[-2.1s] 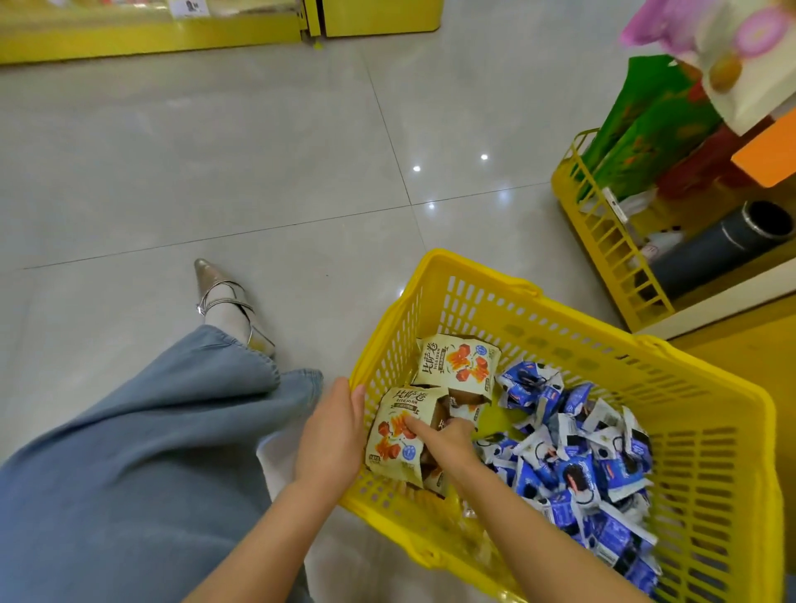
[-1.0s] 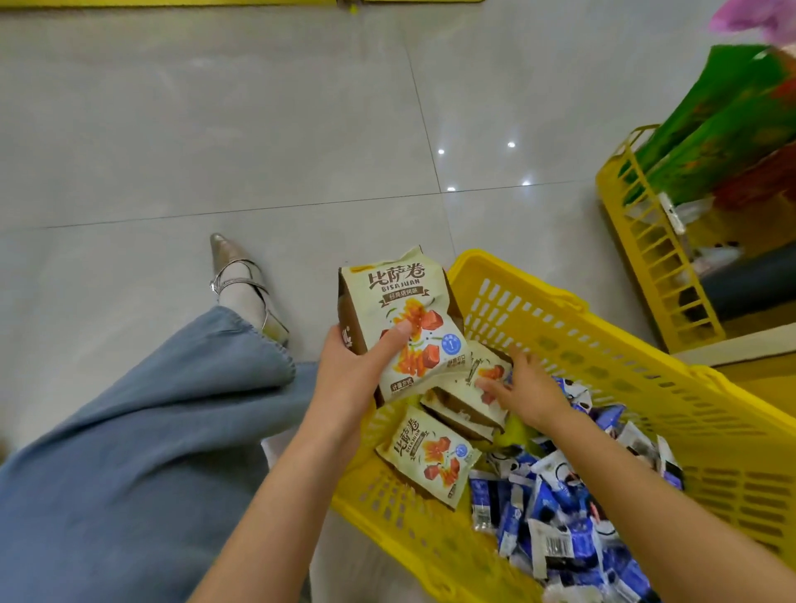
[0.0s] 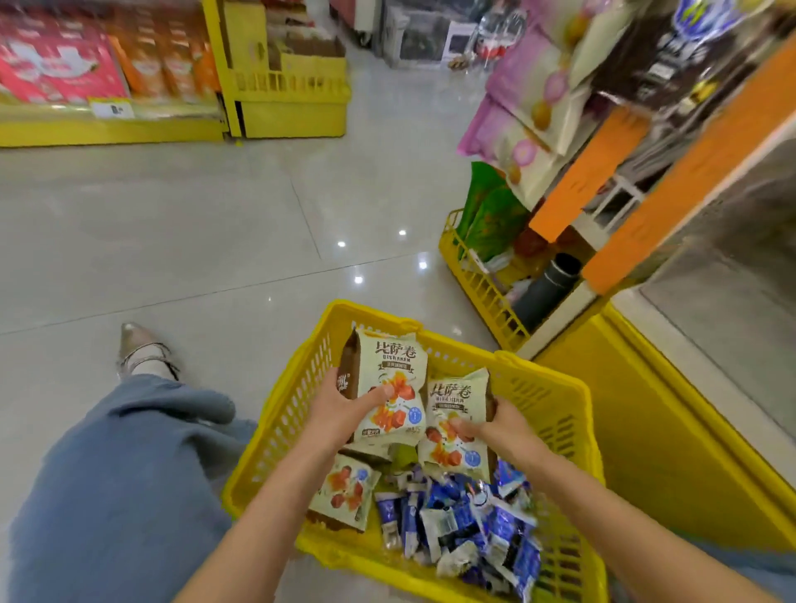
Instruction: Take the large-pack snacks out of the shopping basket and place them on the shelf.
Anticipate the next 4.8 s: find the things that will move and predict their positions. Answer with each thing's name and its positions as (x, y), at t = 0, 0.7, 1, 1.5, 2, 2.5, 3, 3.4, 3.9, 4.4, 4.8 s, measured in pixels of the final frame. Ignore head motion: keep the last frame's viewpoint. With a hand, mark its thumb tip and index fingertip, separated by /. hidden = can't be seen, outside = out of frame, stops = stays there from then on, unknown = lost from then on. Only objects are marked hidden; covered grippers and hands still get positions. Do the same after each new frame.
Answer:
cream and brown pizza-roll snack bag: (386, 388) outside outside outside hidden outside outside outside stops
cream and brown pizza-roll snack bag: (456, 423) outside outside outside outside stops
left hand: (400, 385)/(374, 365) outside outside outside outside outside outside outside (339, 381)/(338, 360) (289, 389)/(285, 402) (289, 386)/(286, 397)
right hand: (448, 426)/(459, 406) outside outside outside outside outside outside outside (454, 407)/(459, 391) (354, 475)/(368, 450) (353, 473)/(363, 465)

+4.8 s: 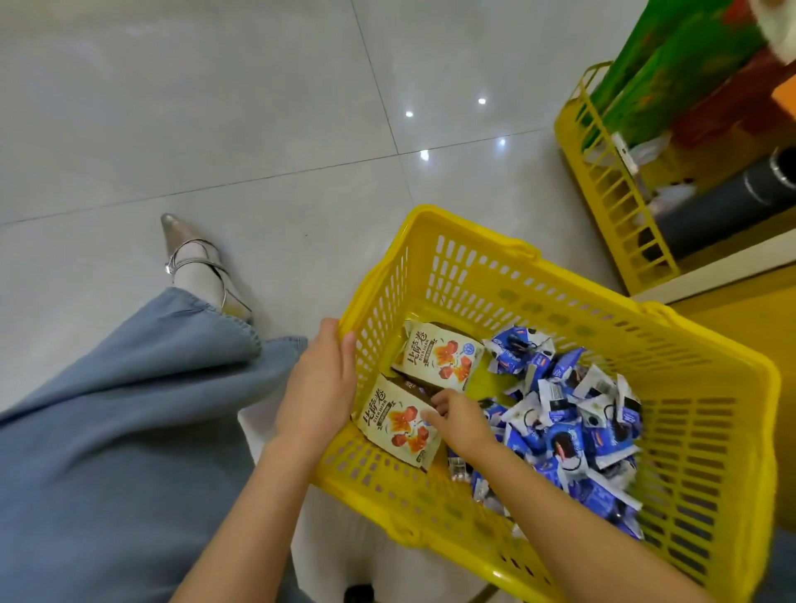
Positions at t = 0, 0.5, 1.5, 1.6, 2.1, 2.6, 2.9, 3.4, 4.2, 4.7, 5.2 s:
cream and brown pizza-roll snack bag: (400, 423) (463, 407) (422, 325) (423, 323) (418, 321) (413, 333) (505, 360) outside outside outside outside
cream and brown pizza-roll snack bag: (439, 357) (439, 357) (454, 378) (446, 390) (403, 418) (507, 391) (668, 408) hidden hidden hidden hidden
left hand: (356, 328)/(351, 337) (440, 387)/(425, 335) (434, 339)/(403, 304) (434, 336)/(403, 300) (430, 336)/(403, 302) (436, 347)/(400, 319) (538, 385)/(497, 352) outside unknown
right hand: (421, 409)/(431, 399) (474, 372)/(471, 364) (448, 362)/(451, 341) (442, 368)/(452, 334) (397, 393)/(409, 377) (510, 390)/(527, 358) (688, 428)/(732, 371) unknown

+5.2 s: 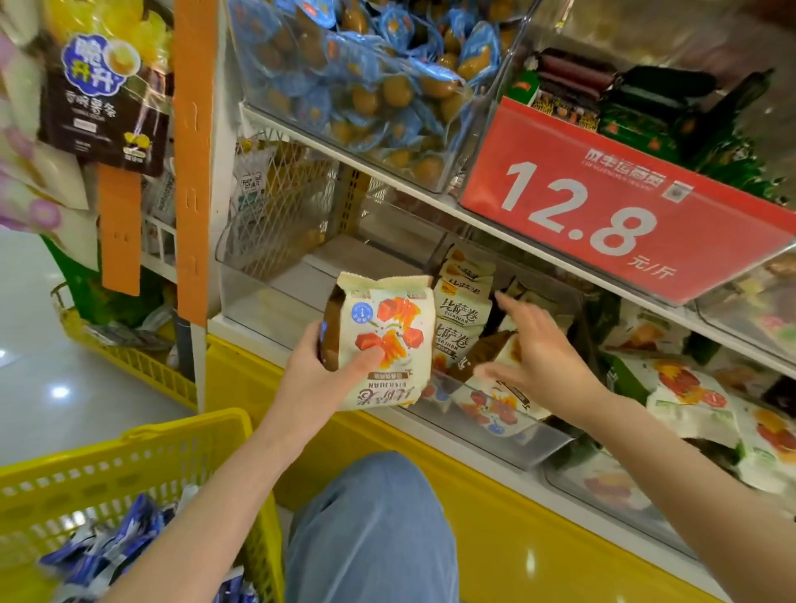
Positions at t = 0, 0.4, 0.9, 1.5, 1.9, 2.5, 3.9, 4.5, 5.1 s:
cream and brown pizza-roll snack bag: (534, 417) (534, 417) (534, 417) (534, 417) (534, 417) (595, 327) (556, 319) stops
cream and brown pizza-roll snack bag: (379, 341) (436, 315) (439, 324) (458, 327) (460, 301) (451, 323) (374, 278) (450, 312) (478, 330)
cream and brown pizza-roll snack bag: (500, 392) (503, 397) (503, 397) (520, 377) (539, 382) (550, 398) (527, 394) stops
left hand: (383, 349)/(360, 327) (415, 318)/(401, 283) (377, 302)/(382, 296) (465, 334)/(448, 270) (520, 335)/(529, 286) (549, 394)/(545, 353) (387, 287)/(348, 234) (454, 327)/(430, 265) (470, 342)/(468, 291)
right hand: (467, 369)/(490, 291) (430, 321)/(446, 269) (434, 321)/(454, 270) (503, 393)/(516, 345) (545, 332)/(538, 325) (543, 319)/(536, 316) (431, 353)/(438, 305) (468, 315)/(464, 293) (488, 277)/(472, 290)

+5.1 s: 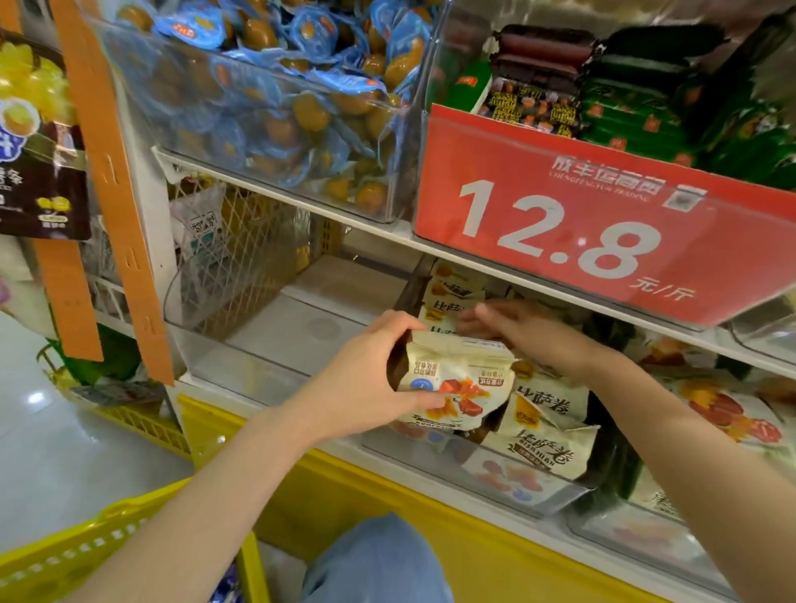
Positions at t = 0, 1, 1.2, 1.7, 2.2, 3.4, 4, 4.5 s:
cream and brown pizza-roll snack bag: (425, 431) (425, 431) (425, 431) (443, 295) (433, 319) (439, 319) (440, 334) (438, 340)
cream and brown pizza-roll snack bag: (455, 383) (446, 382) (446, 379) (427, 376) (413, 410) (427, 397) (425, 406) (420, 413)
left hand: (450, 395)/(438, 336) (418, 343)/(424, 351) (420, 339)/(421, 347) (432, 289)/(434, 296) (425, 301)/(430, 289) (418, 369)/(418, 354) (424, 361)/(423, 363) (442, 368)/(438, 341)
right hand: (468, 306)/(453, 320) (452, 404)/(445, 332) (456, 404)/(445, 338) (428, 362)/(434, 319) (445, 335)/(462, 301) (431, 320)/(447, 279) (430, 350)/(445, 313) (477, 305)/(469, 301)

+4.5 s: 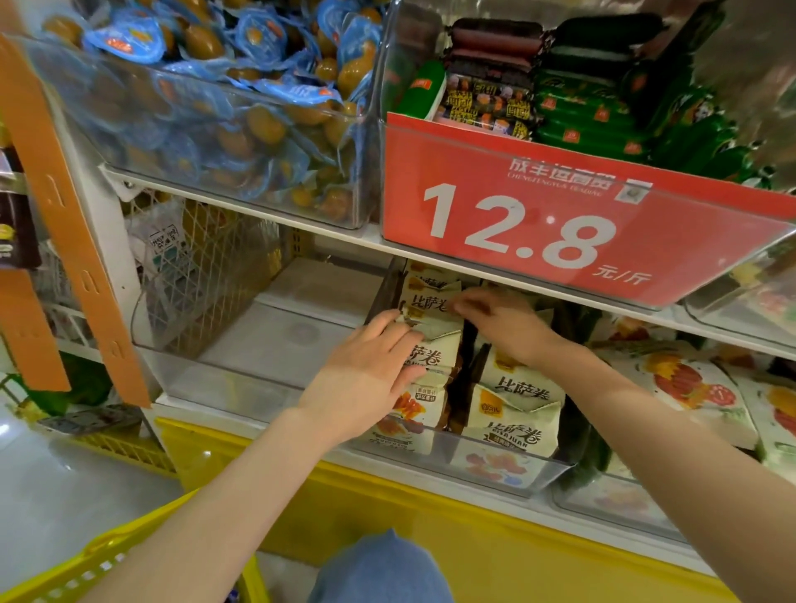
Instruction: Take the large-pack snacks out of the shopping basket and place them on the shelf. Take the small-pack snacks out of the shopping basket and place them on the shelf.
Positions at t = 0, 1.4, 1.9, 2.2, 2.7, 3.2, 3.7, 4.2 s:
left hand: (423, 366)/(417, 339) (346, 403)/(356, 369) outside outside outside outside outside outside
right hand: (452, 300)/(444, 296) (392, 361)/(399, 335) outside/(99, 602) outside/(179, 571) outside/(192, 589) outside/(174, 587) outside outside

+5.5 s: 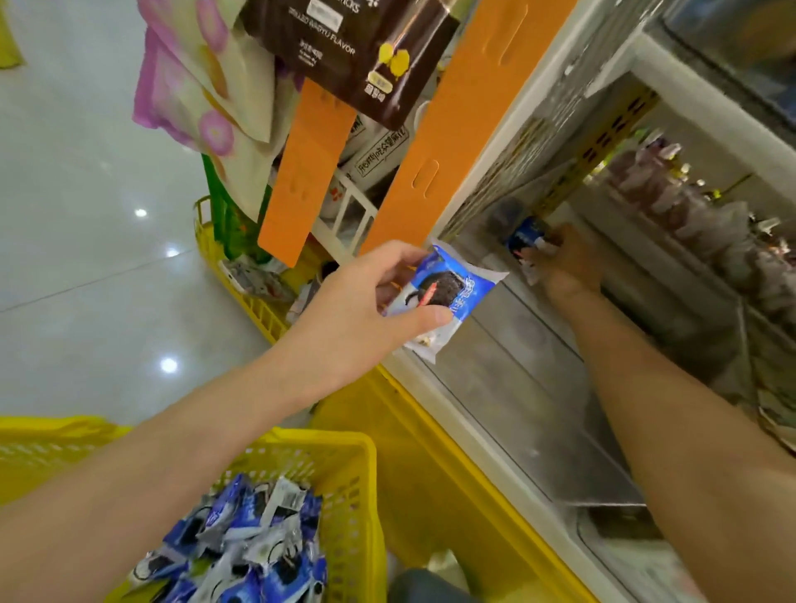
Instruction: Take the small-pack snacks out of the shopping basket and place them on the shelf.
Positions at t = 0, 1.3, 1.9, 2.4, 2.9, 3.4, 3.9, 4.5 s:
small blue and white cookie packet: (442, 298) (472, 347) (607, 280) (573, 291) (568, 294) stops
small blue and white cookie packet: hidden hidden hidden hidden hidden hidden (277, 551) (259, 529)
left hand: (450, 310)/(448, 264) (463, 318)/(465, 298) (530, 334)/(509, 337) (515, 337)/(502, 348) (514, 335)/(511, 324) (228, 494)/(235, 485) outside (178, 576)/(170, 576)
right hand: (518, 246)/(538, 239) (489, 357)/(462, 329) (615, 268)/(615, 280) (576, 289)/(583, 287) (561, 250)/(552, 265) (307, 505)/(298, 483) (259, 588)/(294, 529) (244, 542)/(268, 517)

